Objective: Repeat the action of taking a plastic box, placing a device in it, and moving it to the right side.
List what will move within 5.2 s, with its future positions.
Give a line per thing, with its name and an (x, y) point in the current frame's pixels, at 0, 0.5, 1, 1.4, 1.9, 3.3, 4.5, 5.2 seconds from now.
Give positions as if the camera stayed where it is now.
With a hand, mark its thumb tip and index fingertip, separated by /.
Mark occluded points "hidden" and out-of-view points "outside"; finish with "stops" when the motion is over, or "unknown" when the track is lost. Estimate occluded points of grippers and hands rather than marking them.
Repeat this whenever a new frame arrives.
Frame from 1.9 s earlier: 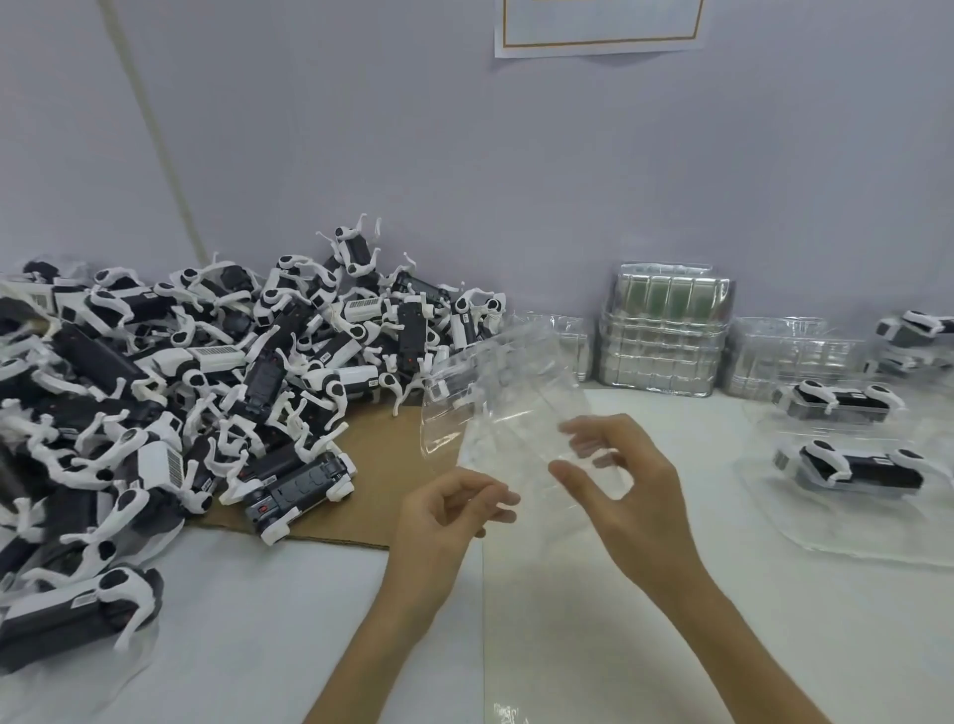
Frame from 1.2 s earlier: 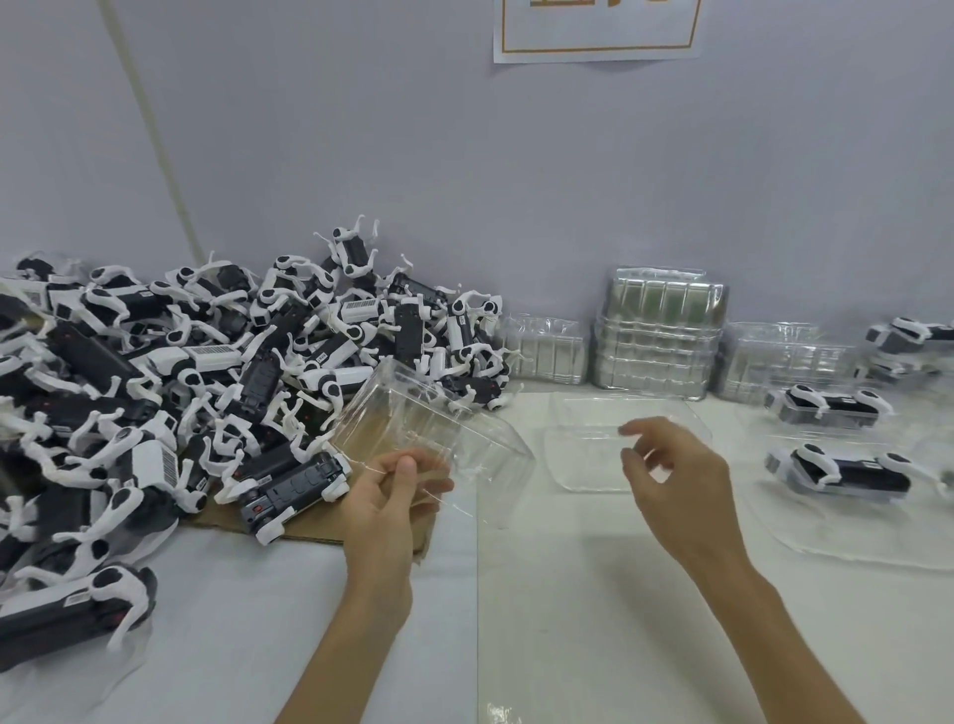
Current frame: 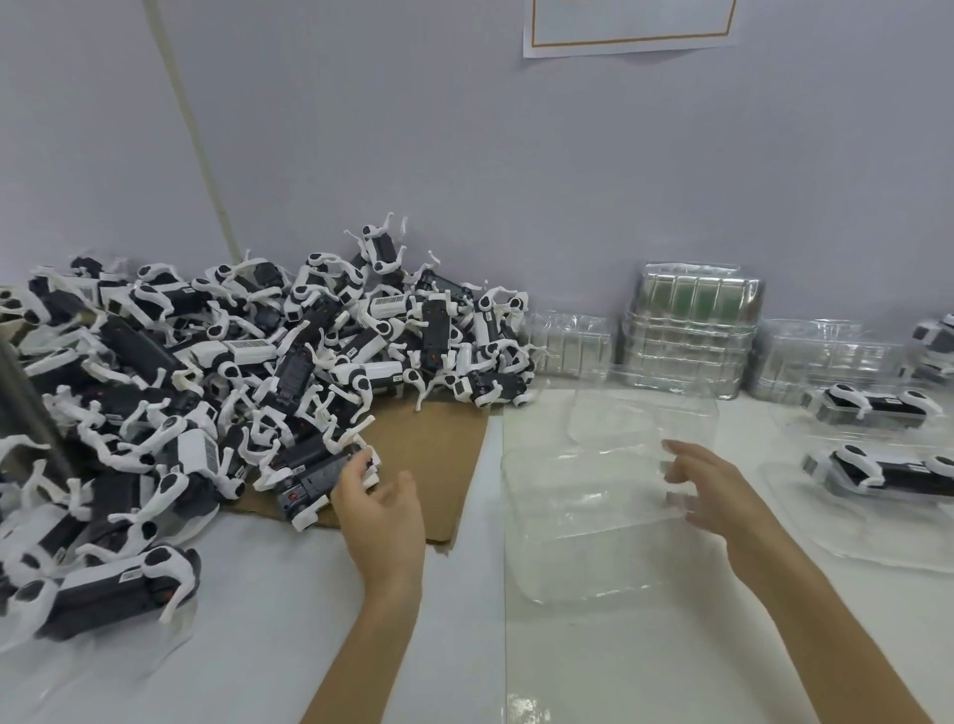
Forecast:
clear plastic tray: (596, 515) (607, 529) (607, 529) (607, 529) (607, 529) (607, 529) (550, 447) (545, 450)
black and white robot dog: (324, 484) (433, 483) (464, 497) (460, 433) (583, 418) (584, 472) (545, 437) (539, 438)
left hand: (398, 472)/(369, 442) (416, 465)/(421, 438) (421, 470)/(432, 473) (405, 439)/(423, 436) (518, 481)/(507, 482) (512, 499)/(540, 452) (526, 482)/(463, 401) (524, 485)/(460, 410)
right hand: (666, 475)/(651, 443) (691, 444)/(671, 417) (675, 441)/(654, 431) (572, 478)/(571, 431) (628, 437)/(632, 397) (617, 445)/(618, 449) (606, 449)/(614, 398) (606, 450)/(620, 412)

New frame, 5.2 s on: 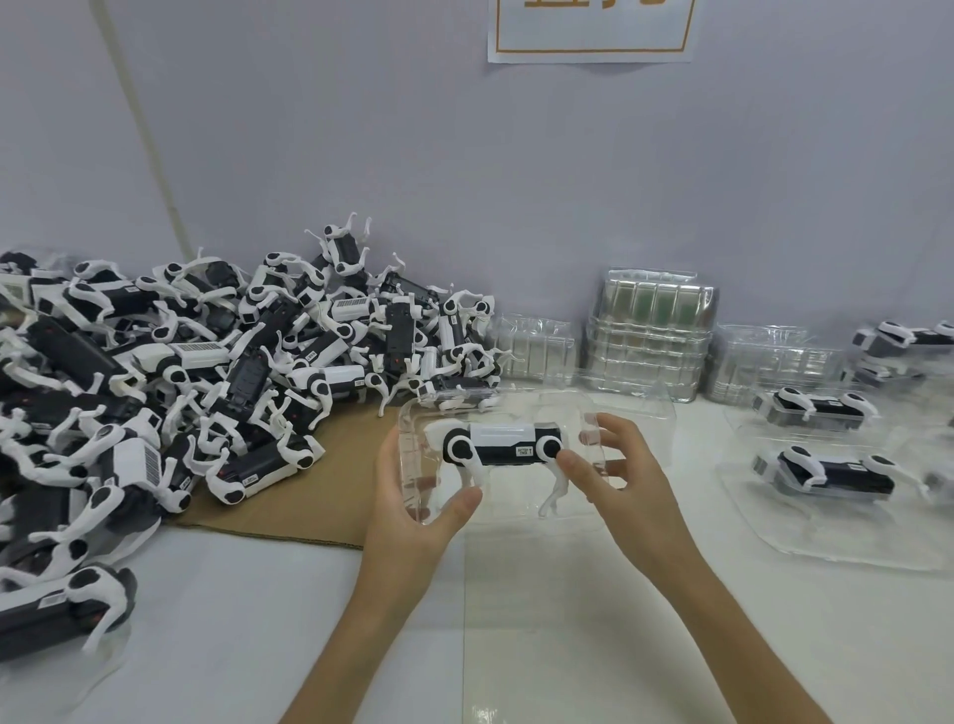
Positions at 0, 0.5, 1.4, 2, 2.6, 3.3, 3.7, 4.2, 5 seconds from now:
clear plastic tray: (504, 455) (500, 456) (500, 464) (512, 513) (626, 496) (644, 454) (621, 443) (598, 418) (710, 382)
black and white robot dog: (499, 443) (500, 447) (495, 455) (510, 478) (616, 470) (640, 434) (621, 424) (588, 416) (705, 374)
left hand: (484, 491)/(420, 415) (487, 492)/(422, 424) (489, 488)/(429, 429) (446, 469)/(425, 443) (456, 482)/(475, 458) (469, 488)/(489, 471) (471, 491)/(490, 475) (474, 496)/(490, 483) (472, 498)/(489, 485)
right hand: (566, 455)/(581, 416) (561, 459)/(587, 406) (555, 463)/(568, 414) (561, 472)/(569, 457) (543, 507)/(514, 475) (591, 473)/(550, 458) (550, 459)/(546, 412) (568, 429)/(567, 406) (692, 368)/(706, 356)

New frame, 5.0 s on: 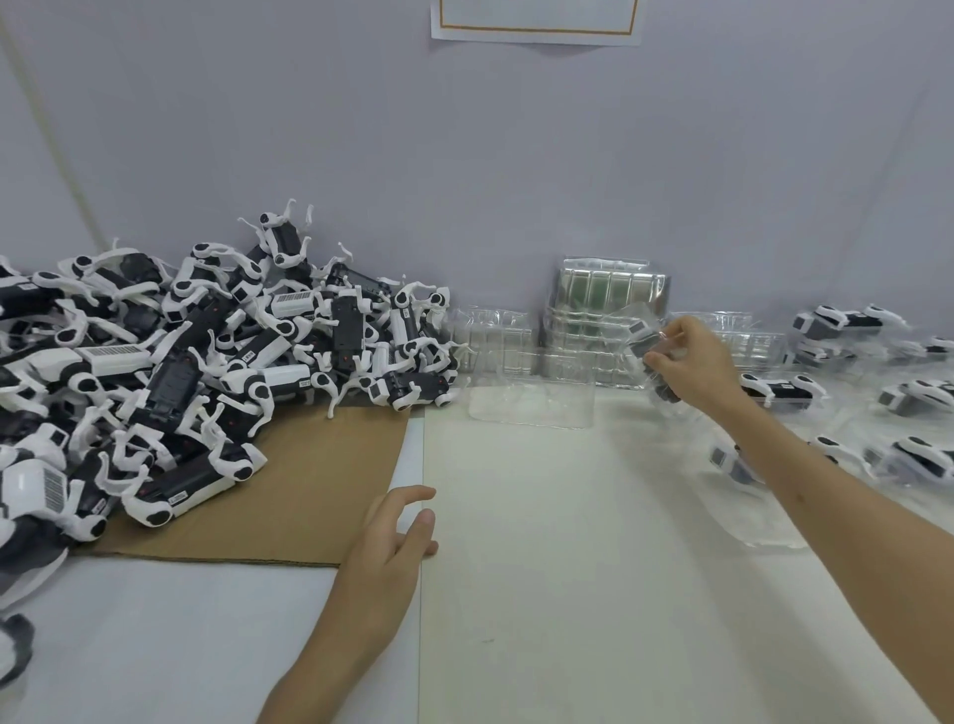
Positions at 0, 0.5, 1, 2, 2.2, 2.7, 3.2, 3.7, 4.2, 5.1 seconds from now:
clear plastic tray: (663, 370) (692, 403) (758, 406) (776, 410) stops
clear plastic tray: (531, 394) (531, 394) (531, 394) (531, 394) (531, 394) (531, 394) (531, 394) (503, 378) (423, 441) (472, 492)
black and white robot dog: (659, 363) (697, 387) (765, 390) (781, 392) stops
black and white robot dog: (778, 391) (821, 396) (894, 401) (907, 400) (907, 400) (907, 400) (907, 400) hidden hidden hidden
black and white robot dog: (787, 461) (787, 461) (787, 461) (812, 451) (846, 452) (892, 461) (854, 476) stops
clear plastic tray: (783, 491) (783, 491) (783, 491) (816, 484) (848, 486) (887, 493) (842, 512) stops
clear plastic tray: (781, 409) (820, 414) (890, 419) (903, 418) (903, 418) (903, 418) (903, 418) hidden hidden hidden
left hand: (425, 504)/(442, 489) (426, 506)/(443, 493) (424, 506)/(442, 497) (426, 509)/(444, 499) (425, 510)/(442, 500) (426, 509)/(444, 500) (428, 513)/(444, 500) (445, 511)/(448, 494) (433, 499)/(453, 494) (447, 499)/(447, 526)
right hand: (646, 356)/(659, 344) (630, 384)/(619, 365) (700, 399)/(705, 388) (666, 390)/(674, 383) (696, 393)/(704, 384) (727, 404)/(716, 401) (548, 418)/(561, 365) (529, 434)/(525, 417) (460, 512)/(460, 480) (465, 531)/(450, 467)

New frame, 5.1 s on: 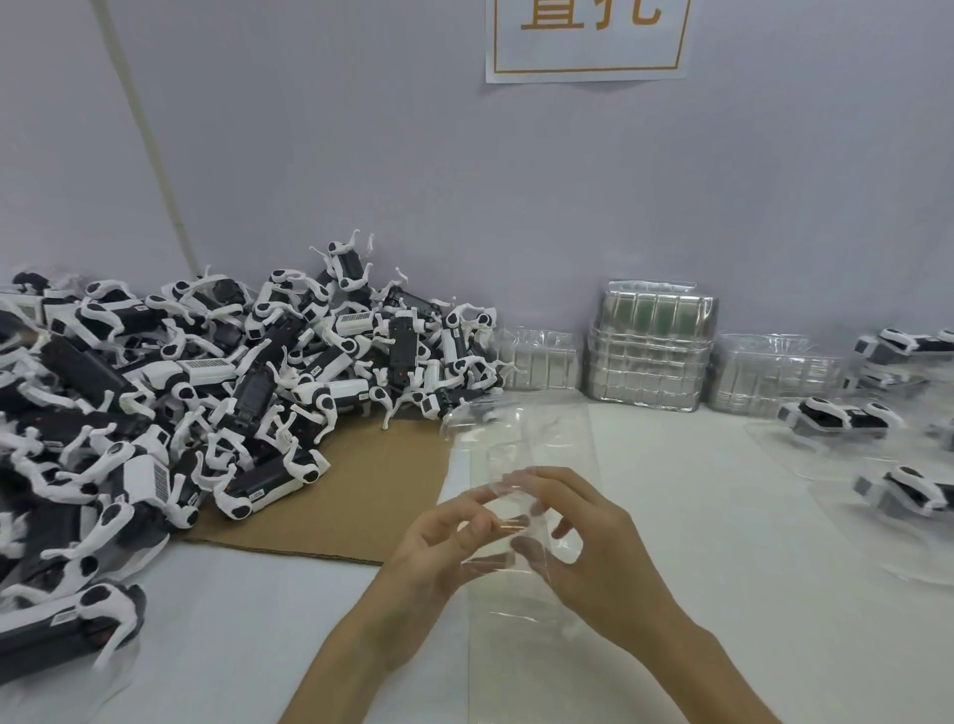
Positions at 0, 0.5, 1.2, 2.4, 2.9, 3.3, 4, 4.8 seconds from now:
clear plastic tray: (522, 500) (543, 500) (482, 459) (518, 544) stops
black and white robot dog: (270, 482) (270, 482) (270, 482) (270, 482) (270, 482) (290, 479) (597, 406) (569, 441)
left hand: (501, 504)/(499, 530) (509, 511)/(517, 521) (485, 519)/(475, 501) (330, 481)/(320, 464) (336, 490)/(284, 460) (328, 465)/(327, 469) (551, 401)/(570, 400) (442, 508)/(453, 465)
right hand: (513, 538)/(501, 476) (518, 526)/(519, 506) (504, 535)/(501, 507) (582, 502)/(544, 512) (580, 501)/(544, 511) (583, 498)/(549, 506) (558, 471)/(606, 407) (608, 457)/(582, 455)

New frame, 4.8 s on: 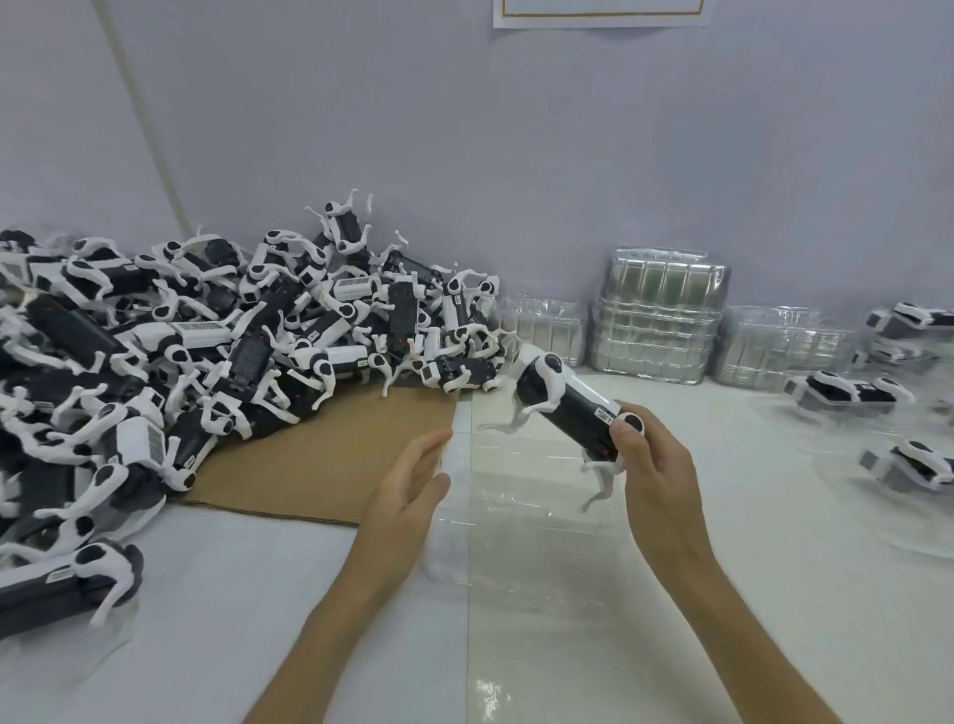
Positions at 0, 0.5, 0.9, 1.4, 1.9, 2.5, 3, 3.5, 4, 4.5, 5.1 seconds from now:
clear plastic tray: (529, 530) (529, 530) (529, 530) (529, 530) (529, 468) (515, 453) (511, 454) (499, 456) (499, 464) (481, 452) (491, 452)
black and white robot dog: (575, 408) (536, 459) (531, 486) (535, 494) (524, 458) (505, 446) (506, 444) (498, 449) (498, 453) (480, 445) (489, 443)
left hand: (443, 475)/(455, 432) (445, 479)/(460, 434) (438, 483)/(484, 457) (450, 474)/(449, 429) (470, 463)/(443, 405) (489, 477)/(431, 393) (486, 482)/(418, 398) (485, 498)/(428, 411) (487, 485)/(427, 414) (486, 479)/(398, 410) (498, 484)/(402, 401)
right hand: (616, 425)/(588, 423) (585, 450)/(556, 463) (560, 469)/(548, 467) (576, 443)/(581, 430) (584, 428)/(582, 420) (567, 452)/(583, 388) (566, 448)/(588, 399) (545, 469)/(576, 396) (549, 471)/(574, 398) (525, 558)/(468, 497) (509, 566)/(482, 502)

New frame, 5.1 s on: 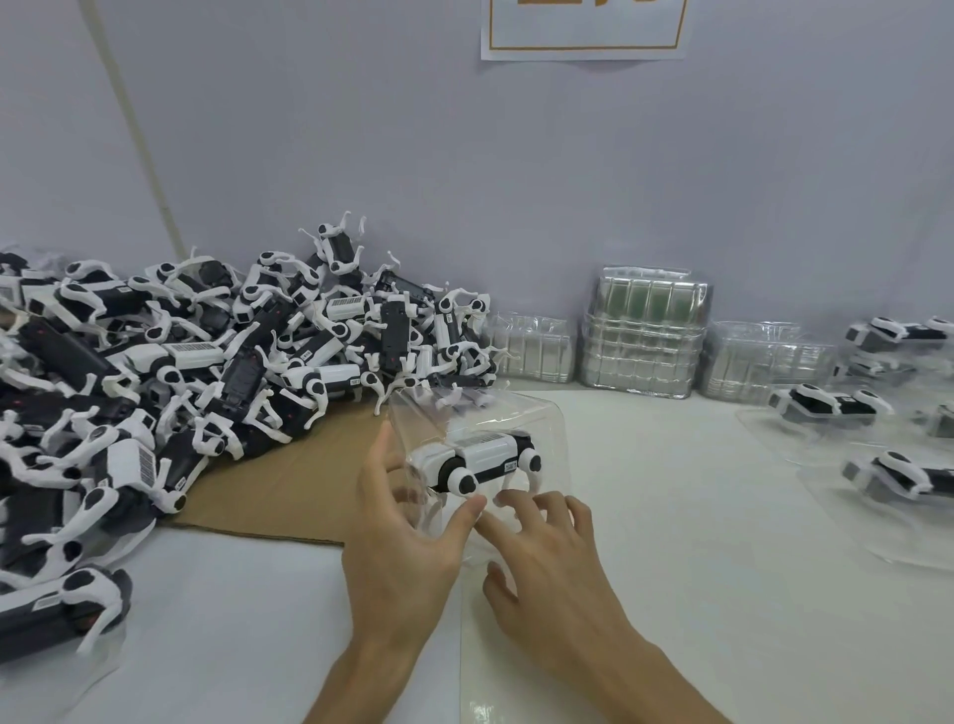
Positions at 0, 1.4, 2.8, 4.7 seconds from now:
clear plastic tray: (480, 470) (602, 470) (811, 415) hidden
black and white robot dog: (480, 460) (598, 448) (812, 397) hidden
left hand: (489, 501)/(393, 420) (430, 479)/(412, 449) (455, 503)/(450, 474) unknown
right hand: (501, 583)/(474, 519) (543, 500)/(530, 450) (778, 420)/(765, 378) unknown

